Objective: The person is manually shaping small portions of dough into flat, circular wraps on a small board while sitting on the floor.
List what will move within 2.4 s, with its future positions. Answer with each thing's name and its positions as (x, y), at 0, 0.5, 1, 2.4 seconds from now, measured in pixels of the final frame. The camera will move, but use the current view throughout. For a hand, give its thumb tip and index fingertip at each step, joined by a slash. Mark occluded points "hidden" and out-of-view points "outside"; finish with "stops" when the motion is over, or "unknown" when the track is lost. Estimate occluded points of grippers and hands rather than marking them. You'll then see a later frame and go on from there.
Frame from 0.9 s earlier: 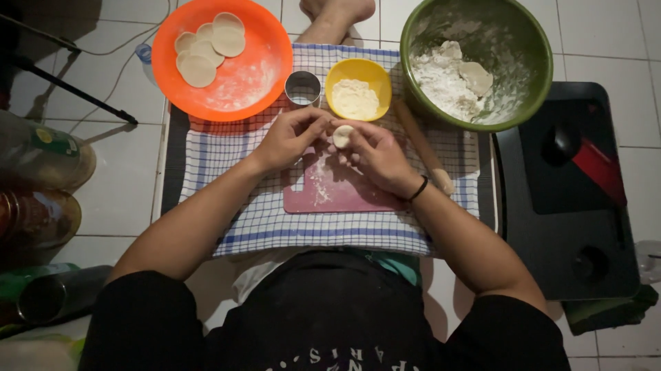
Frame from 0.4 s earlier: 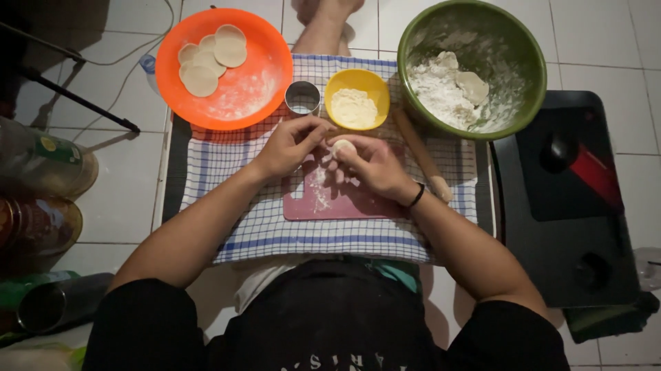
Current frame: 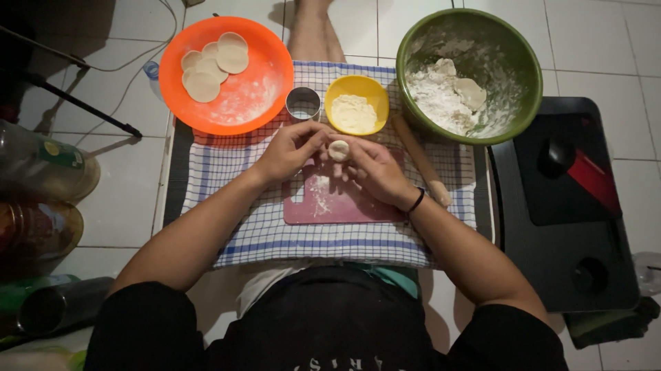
left hand: (324, 131)/(334, 133) (334, 149)/(338, 136) (338, 160)/(341, 142) (323, 131)/(328, 138)
right hand: (351, 142)/(333, 135) (341, 156)/(331, 138) stops

